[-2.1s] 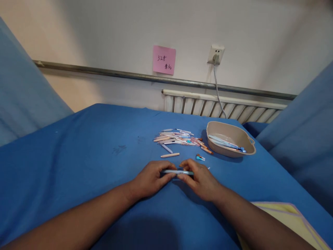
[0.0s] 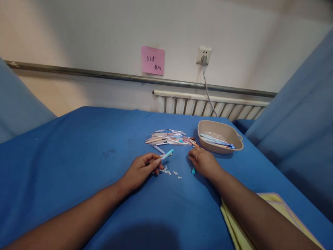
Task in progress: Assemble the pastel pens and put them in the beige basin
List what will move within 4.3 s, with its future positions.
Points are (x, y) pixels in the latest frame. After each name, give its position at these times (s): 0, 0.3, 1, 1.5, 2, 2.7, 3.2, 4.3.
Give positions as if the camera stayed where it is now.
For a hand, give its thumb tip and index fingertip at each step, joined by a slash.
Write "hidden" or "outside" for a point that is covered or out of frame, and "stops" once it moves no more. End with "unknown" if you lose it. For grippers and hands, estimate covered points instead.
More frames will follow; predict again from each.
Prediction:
light blue pen with teal end: (164, 158) (165, 158) (165, 159) (169, 166) (171, 167) (171, 166) (170, 167) (168, 166)
small white pen plunger: hidden hidden (194, 158) (186, 160) (183, 163) (183, 164) stops
left hand: (163, 160)/(163, 163) (163, 161)/(163, 165) (163, 162)/(163, 163) (166, 169)/(166, 171) stops
right hand: (191, 158)/(189, 157) (191, 159)/(189, 157) (200, 168)/(200, 169) (189, 160)/(189, 161) (186, 162)/(185, 165) (187, 166)/(185, 167) (186, 166)/(185, 168) (189, 165)/(183, 167)

